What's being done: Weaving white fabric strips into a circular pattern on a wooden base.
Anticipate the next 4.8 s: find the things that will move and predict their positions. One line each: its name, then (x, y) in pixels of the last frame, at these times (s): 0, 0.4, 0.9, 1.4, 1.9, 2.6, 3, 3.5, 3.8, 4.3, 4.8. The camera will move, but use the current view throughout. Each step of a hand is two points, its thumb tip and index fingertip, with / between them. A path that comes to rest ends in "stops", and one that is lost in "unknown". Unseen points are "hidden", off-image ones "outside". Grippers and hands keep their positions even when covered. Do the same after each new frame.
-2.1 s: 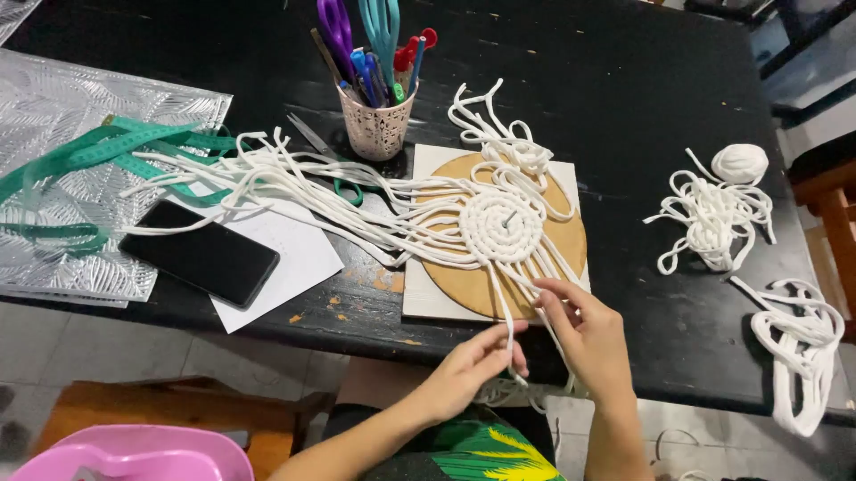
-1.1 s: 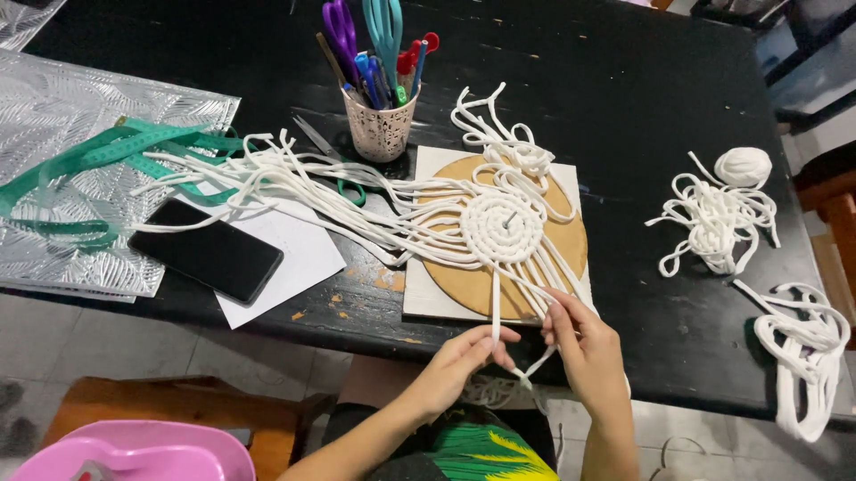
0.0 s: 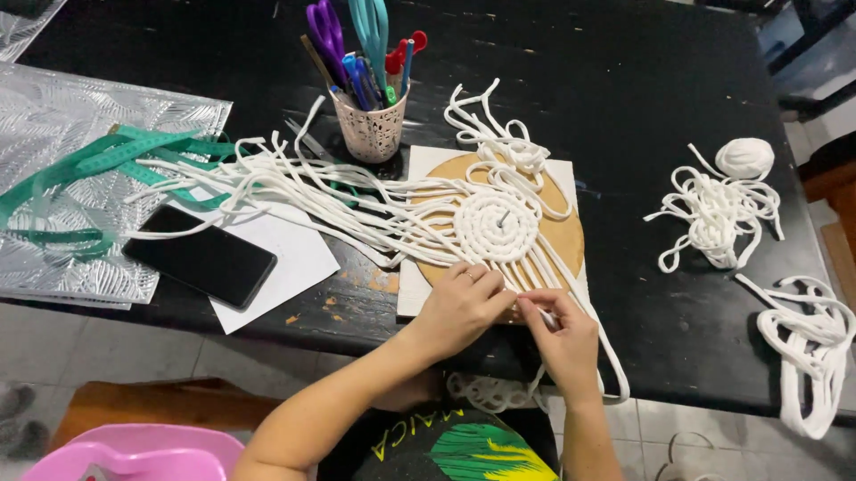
white fabric strip: (506, 291) (491, 292) (412, 345) (453, 328) (419, 352) (421, 348) (418, 351) (456, 304) (447, 326) (441, 333) (497, 284)
long white core cord: (538, 310) (510, 303) (526, 288) (534, 290) (518, 278) (506, 269) (511, 271) (509, 273) (535, 280) (520, 278) (519, 276)
left hand: (515, 299)/(504, 298) (491, 311)/(494, 287) (332, 372)/(317, 366) (476, 272)/(474, 272) (483, 276)/(478, 266) (473, 264)/(473, 267) (460, 279)/(463, 279) (428, 314)/(437, 301) (513, 266)/(519, 255) (502, 271)/(501, 259) (502, 290)/(492, 285)
right hand: (519, 301)/(521, 296) (506, 315)/(502, 312) (522, 294)/(521, 293) (510, 303)/(524, 282) (509, 288)/(510, 263) (498, 272)/(500, 265) (496, 268)/(501, 267) (516, 267)/(506, 268) (517, 275)/(534, 258) (513, 280)/(515, 277) (510, 277)/(510, 276)

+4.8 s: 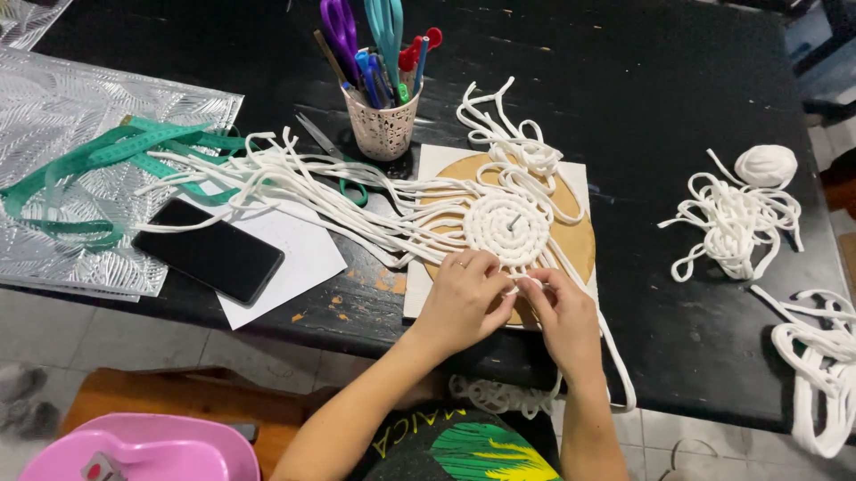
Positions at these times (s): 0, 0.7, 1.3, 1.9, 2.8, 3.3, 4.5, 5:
white fabric strip: (508, 289) (426, 336) (442, 353) (438, 364) (453, 326) (441, 353) (467, 327) (467, 327)
white fabric strip: hidden hidden hidden hidden hidden hidden (525, 318) (440, 283)
long white core cord: (531, 282) (536, 282) (537, 284) (528, 275) (515, 273) (522, 275) (541, 286) (536, 288)
left hand: (513, 295)/(503, 290) (361, 360)/(357, 353) (474, 284)/(470, 271) (485, 284)/(481, 281) (493, 272)/(491, 264) (496, 297)/(481, 281) (532, 342)/(547, 332) (424, 172)/(415, 176)
right hand: (522, 283)/(521, 281) (526, 280)/(528, 286) (519, 288)/(524, 281) (506, 273)/(513, 272) (503, 275)/(510, 276) (510, 279)/(515, 269) (532, 296)/(531, 282) (546, 288)/(532, 293)

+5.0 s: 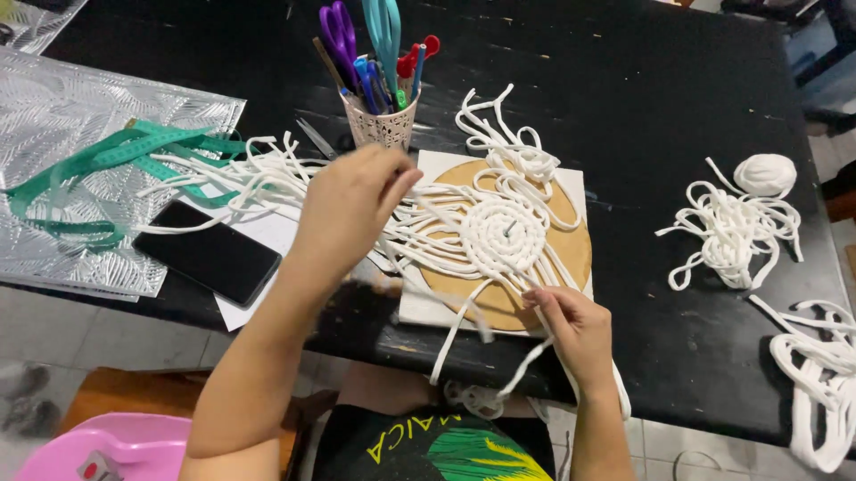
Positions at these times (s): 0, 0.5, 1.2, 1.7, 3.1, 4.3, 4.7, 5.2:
white fabric strip: (435, 287) (517, 291) (430, 360) (493, 283) (490, 292) (419, 357) (510, 287) (464, 352)
left hand: (419, 177)/(411, 181) (515, 289)/(503, 291) (376, 408)/(367, 389) (498, 288)/(498, 280) (479, 298)/(476, 306) (511, 280)/(512, 273) (513, 296)/(507, 289) (421, 407)/(408, 420)
right hand: (541, 294)/(528, 299) (523, 300)/(524, 301) (528, 292)/(523, 301) (522, 296)/(529, 279) (513, 284)/(516, 278) (518, 291)/(523, 284) (521, 286)/(525, 292) (521, 290)/(522, 296)

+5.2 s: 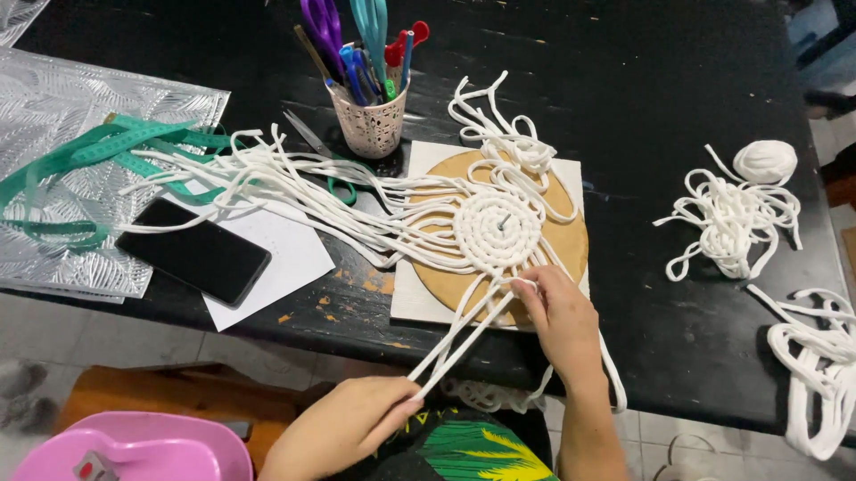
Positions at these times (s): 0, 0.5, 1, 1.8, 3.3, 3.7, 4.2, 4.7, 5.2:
white fabric strip: (461, 347) (501, 290) (491, 279) (495, 300) (488, 300) (439, 363) (444, 358) (450, 352) (450, 352)
white fabric strip: hidden hidden hidden hidden hidden hidden hidden (520, 300) (499, 345)
long white core cord: (527, 283) (529, 278) (524, 279) (527, 272) (528, 276) (528, 276) (533, 282) (546, 307) (548, 288)
left hand: (418, 405)/(406, 417) (514, 308)/(510, 277) (493, 283)/(484, 275) (490, 319)/(480, 310) (483, 322)/(468, 317) (507, 269)/(501, 264) (501, 277)/(503, 267) (526, 330)/(538, 298) (518, 279)/(538, 293)
right hand: (518, 283)/(519, 289) (516, 276)/(515, 280) (511, 284)/(516, 274) (511, 270)/(520, 271) (514, 272)/(524, 274) (514, 273)/(524, 273) (516, 286)/(535, 282) (531, 319)/(539, 325) (542, 293)/(538, 291)

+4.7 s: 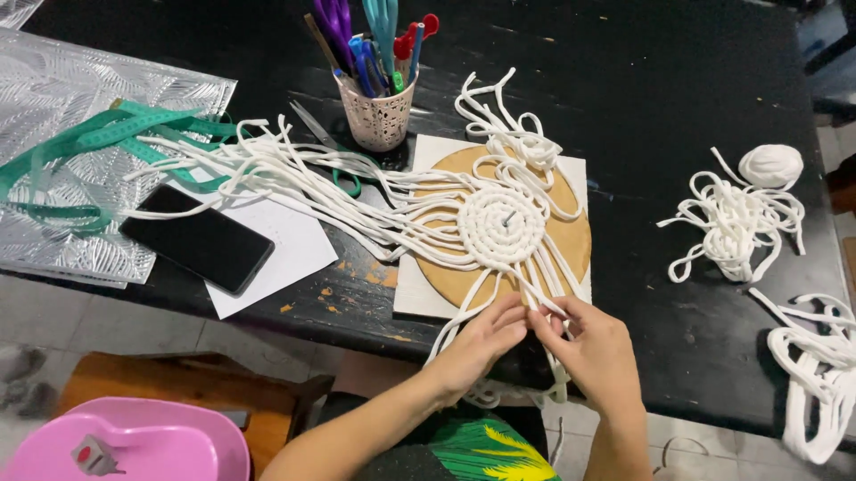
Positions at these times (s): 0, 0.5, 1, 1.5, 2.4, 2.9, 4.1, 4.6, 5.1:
white fabric strip: (523, 297) (502, 341) (531, 274) (527, 284) (491, 281) (509, 272) (499, 303) (469, 338) (465, 345)
long white core cord: (548, 305) (551, 287) (561, 282) (540, 284) (542, 280) (541, 278) (537, 269) (556, 275) (541, 273)
left hand: (528, 327)/(541, 295) (523, 275)/(543, 290) (528, 283)/(520, 277) (531, 303)/(527, 276) (486, 266)/(482, 263) (504, 271)/(497, 269) (490, 328)/(480, 325) (535, 268)/(538, 260) (520, 269)/(518, 265)
right hand: (533, 317)/(540, 323) (544, 291)/(541, 289) (547, 272)/(552, 265) (530, 290)/(528, 287) (547, 282)/(547, 281) (540, 284)/(540, 276) (520, 268)/(530, 265) (537, 269)/(552, 253) (531, 276)/(532, 272)

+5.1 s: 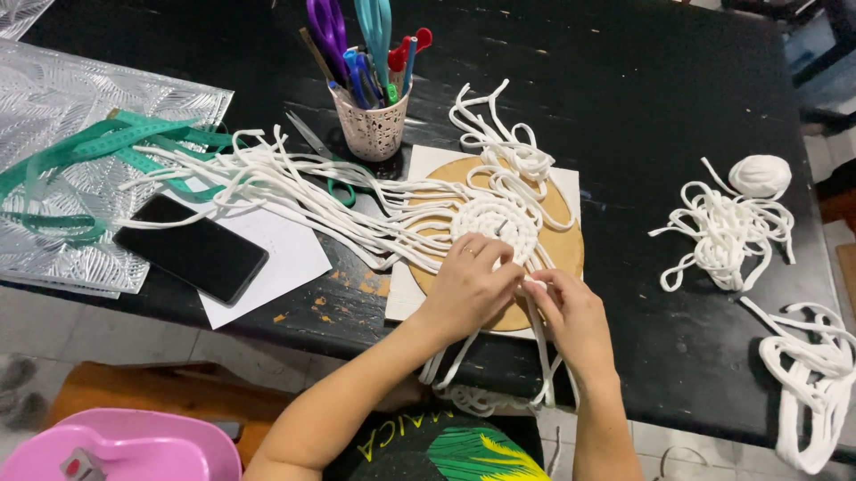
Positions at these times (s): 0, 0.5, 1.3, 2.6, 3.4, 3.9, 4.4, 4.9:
white fabric strip: (461, 354) (521, 328) (474, 344) (493, 334) (502, 303) (477, 357) (496, 337) (496, 337)
white fabric strip: hidden hidden hidden hidden hidden hidden (542, 335) (514, 345)
long white core cord: (536, 282) (545, 274) (544, 277) (530, 274) (534, 279) (542, 278) (555, 297) (559, 283)
left hand: (515, 278)/(514, 274) (519, 366)/(497, 359) (485, 284)/(486, 274) (502, 281)/(500, 274) (507, 315)/(490, 305) (512, 280)/(497, 271) (543, 351)/(547, 306) (541, 264)/(551, 283)
right hand: (527, 285)/(528, 281) (535, 273)/(537, 281) (533, 282)/(530, 267) (506, 284)/(516, 283) (521, 282)/(524, 270) (522, 279)/(537, 275) (540, 306)/(543, 318) (542, 281)/(541, 275)

